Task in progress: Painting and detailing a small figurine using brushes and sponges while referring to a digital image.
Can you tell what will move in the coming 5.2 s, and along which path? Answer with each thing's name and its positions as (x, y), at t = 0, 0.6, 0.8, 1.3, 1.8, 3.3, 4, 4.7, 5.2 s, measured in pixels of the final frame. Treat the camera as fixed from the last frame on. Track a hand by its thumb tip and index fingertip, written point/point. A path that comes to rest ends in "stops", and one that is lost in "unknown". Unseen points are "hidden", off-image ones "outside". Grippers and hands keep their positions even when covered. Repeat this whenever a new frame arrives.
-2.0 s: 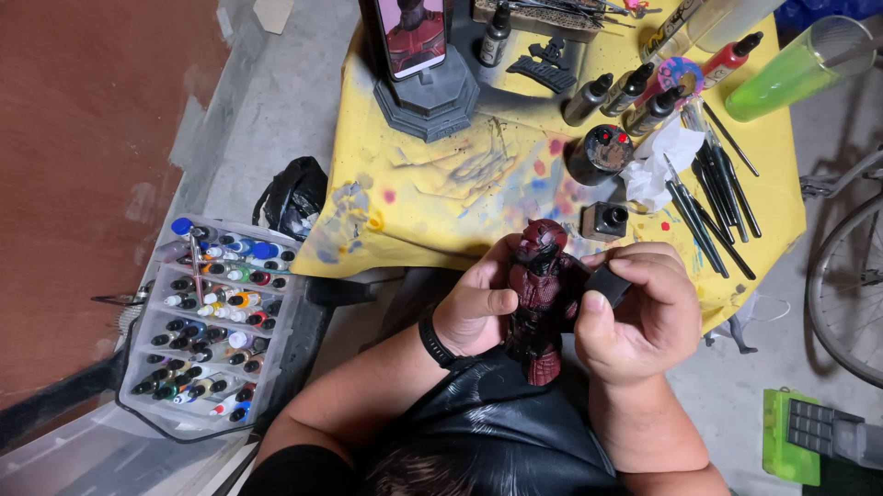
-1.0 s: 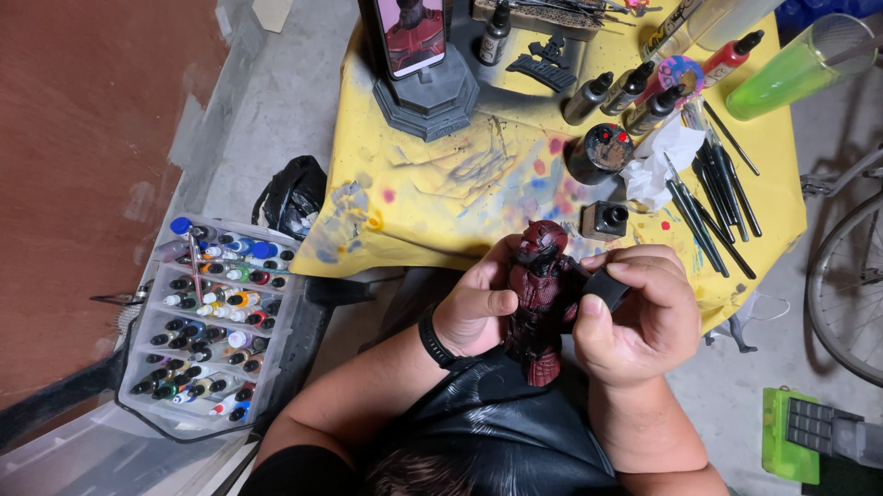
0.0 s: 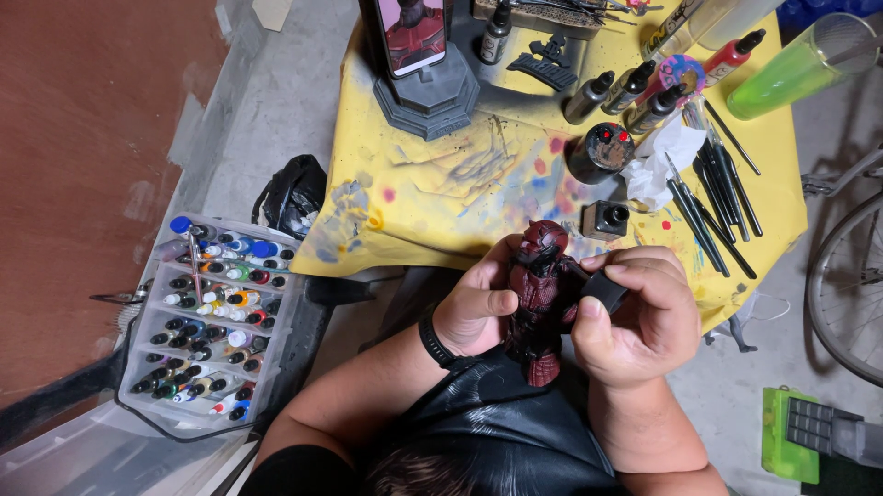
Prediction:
dark red figurine: (538, 299) (538, 299) (538, 298) (528, 284) (515, 279) (540, 245) (543, 240) (537, 228) (533, 222)
black bottle cap with applicator brush: (602, 289) (603, 288) (605, 286) (627, 266) (644, 264) (711, 298) (706, 315) (698, 315) (686, 304)
left hand: (519, 300)/(533, 246) (521, 299)/(533, 248) (520, 299)/(533, 247) (500, 275)/(529, 232) (489, 257)/(539, 241) (526, 274)/(522, 234) (525, 267)/(519, 239) (538, 267)/(514, 222) (541, 262)/(514, 211)
right hand: (580, 297)/(613, 271) (582, 294)/(614, 270) (585, 293)/(616, 269) (623, 277)/(639, 251) (633, 274)/(649, 249) (709, 317)/(723, 286) (702, 330)/(716, 300) (694, 334)/(709, 301) (680, 319)/(702, 288)

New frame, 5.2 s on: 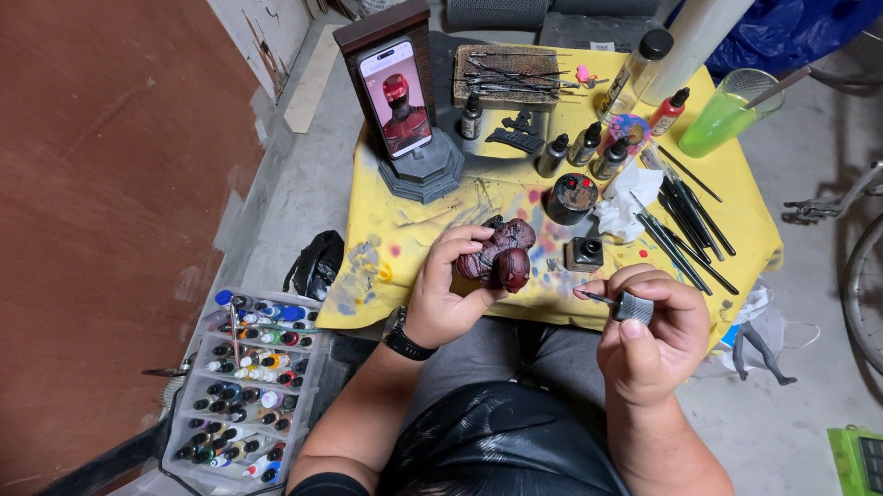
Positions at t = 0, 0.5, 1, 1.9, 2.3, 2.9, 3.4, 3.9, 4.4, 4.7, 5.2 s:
dark red figurine: (498, 254) (485, 241) (483, 240) (476, 237) (492, 256) (507, 284) (515, 297) (512, 291) (509, 299) stops
black bottle cap with applicator brush: (632, 307) (628, 300) (626, 299) (621, 299) (609, 302) (623, 257) (628, 262) (627, 271) (625, 283) (622, 279) (614, 279)
left hand: (511, 286)/(481, 246) (499, 262)/(465, 222) (497, 261)/(460, 222) (492, 253)/(453, 216) (515, 272)/(472, 236) (525, 300)/(491, 257) (526, 309)/(503, 264) (528, 311)/(505, 262) (522, 320)/(507, 273) stops
right hand: (627, 320)/(644, 293) (623, 309)/(639, 285) (620, 310)/(637, 284) (617, 310)/(633, 284) (599, 312)/(622, 289) (618, 266)/(635, 241) (625, 271)/(636, 245) (622, 281)/(632, 253) (620, 296)/(629, 265) (616, 290)/(624, 261) (609, 292)/(615, 266)

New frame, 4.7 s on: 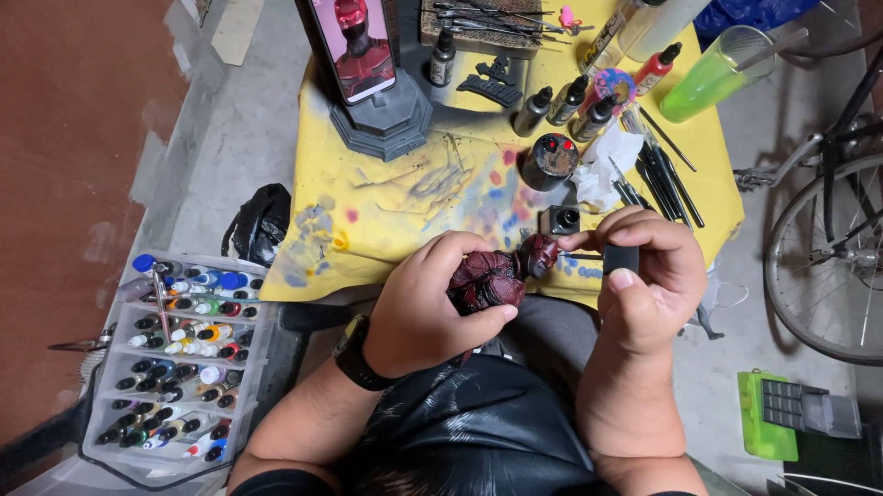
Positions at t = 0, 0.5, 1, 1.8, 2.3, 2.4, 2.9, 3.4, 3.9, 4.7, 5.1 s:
dark red figurine: (491, 278) (489, 279) (489, 281) (481, 252) (360, 146) (310, 135) (110, 123) (129, 139) (189, 153) (434, 156) (455, 140)
black bottle cap with applicator brush: (620, 259) (610, 258) (605, 260) (648, 233) (655, 234) (661, 232) (653, 222) (653, 221) (658, 229) stops
left hand: (504, 303)/(491, 248) (501, 303)/(489, 250) (501, 303)/(488, 249) (488, 264)/(471, 218) (365, 161)/(308, 107) (313, 148)/(250, 101) (100, 137)/(11, 111) (107, 158)/(31, 116) (170, 176)/(108, 127) (435, 179)/(407, 126) (454, 157)/(435, 100)
right hand: (614, 272)/(622, 239) (604, 273)/(611, 243) (596, 274)/(605, 242) (649, 248)/(654, 222) (654, 243)/(652, 227) (658, 245)/(655, 225) (656, 231)/(651, 212) (655, 232)/(651, 213) (655, 240)/(656, 222) stops

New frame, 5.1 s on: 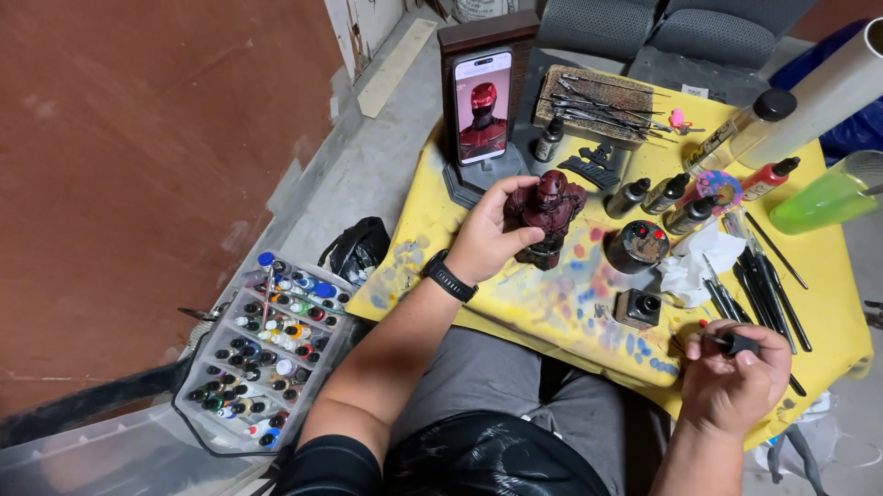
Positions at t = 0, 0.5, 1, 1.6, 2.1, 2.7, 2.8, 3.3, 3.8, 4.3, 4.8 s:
dark red figurine: (546, 216) (551, 218) (548, 218) (526, 238) (521, 253) (520, 254) (531, 257) (520, 255) stops
black bottle cap with applicator brush: (741, 346) (737, 343) (737, 339) (698, 318) (667, 302) (653, 300) (655, 303) (649, 312) (634, 351) (605, 370) (599, 358)
small square glass bottle of black paint: (637, 307) (637, 307) (637, 307) (637, 307) (637, 307) (637, 307) (637, 307) (634, 311) (614, 357) (576, 371) (570, 364)
left hand: (543, 231)/(536, 181) (547, 233)/(545, 186) (555, 237)/(546, 184) (536, 219)/(530, 195) (541, 235)/(532, 224) (545, 233)/(531, 212) (549, 239)/(538, 213) (634, 328)/(626, 306) (614, 372)/(607, 349) (577, 388)/(585, 352) (583, 372)/(586, 337)
right hand: (736, 354)/(739, 335) (734, 351)/(739, 333) (734, 344)/(734, 329) (697, 323)/(711, 306) (655, 303)/(663, 282) (650, 323)/(655, 283) (654, 325)/(657, 287) (659, 332)/(646, 295) (632, 363)/(664, 354) (590, 386)/(639, 387) (580, 379)/(607, 349)

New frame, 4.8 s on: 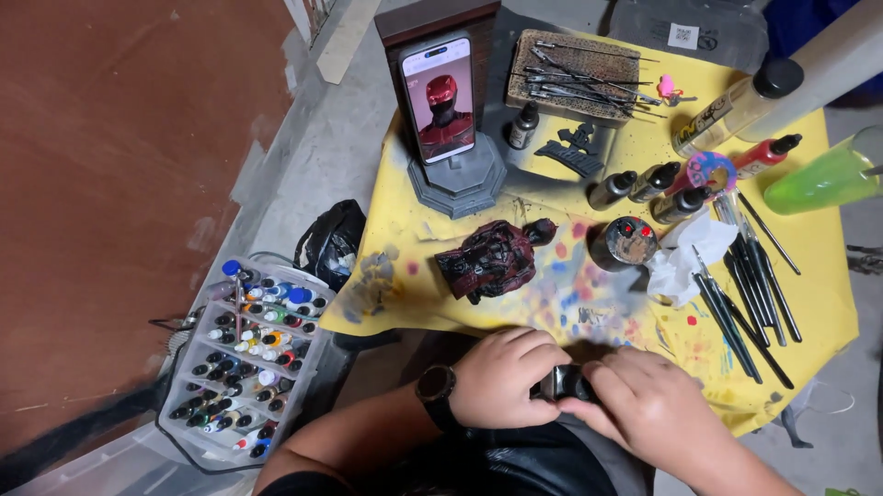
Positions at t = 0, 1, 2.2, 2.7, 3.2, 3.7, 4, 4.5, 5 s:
small square glass bottle of black paint: (550, 384) (325, 388) hidden hidden hidden hidden hidden hidden hidden
left hand: (563, 401)/(566, 362) (338, 385)/(338, 385) (292, 350)/(277, 352) (262, 352)/(257, 347) (249, 324)/(238, 321) (284, 324)/(273, 311) (290, 325)/(284, 311) (304, 325)/(299, 317) (316, 322)/(310, 317)
right hand: (560, 408)/(588, 372) (428, 419)/(417, 373) (750, 355)/(749, 352) (750, 347)/(746, 343) (773, 348)/(767, 353) (781, 366)/(777, 372) (777, 369)/(768, 372) (775, 360)/(771, 365) (739, 347)/(742, 353)

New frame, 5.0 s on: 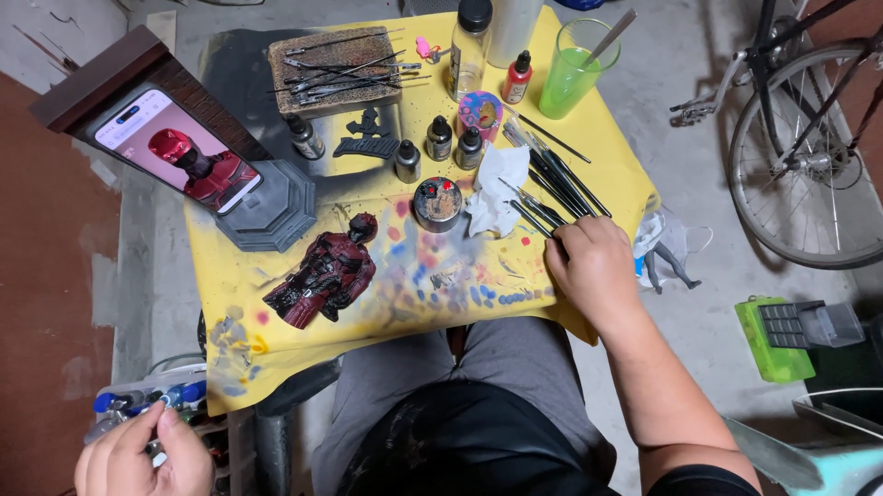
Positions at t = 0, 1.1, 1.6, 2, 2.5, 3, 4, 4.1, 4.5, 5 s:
thin teal-handled paintbrush: (537, 225) (545, 274) (549, 253) (548, 235) (554, 244) stops
black-handled paintbrush: hidden hidden hidden hidden hidden (570, 193) (563, 181) (572, 191) (541, 280) (529, 289)
left hand: (160, 409)/(154, 407) (407, 373)/(407, 368) (482, 300)/(483, 276) (488, 305)/(490, 286) (484, 305)/(487, 290) (484, 309)/(485, 293) (483, 310)/(485, 293) (483, 306)/(486, 292) (517, 264)/(520, 254) (509, 266)/(508, 268)
right hand: (555, 238)/(560, 242) (570, 298)/(568, 298) (571, 278)/(574, 276) (563, 253)/(570, 252) (592, 188)/(597, 185) (582, 191)/(581, 189) (577, 198)/(583, 208) (581, 210)/(583, 214) (559, 293)/(559, 302) (552, 306)/(536, 313)

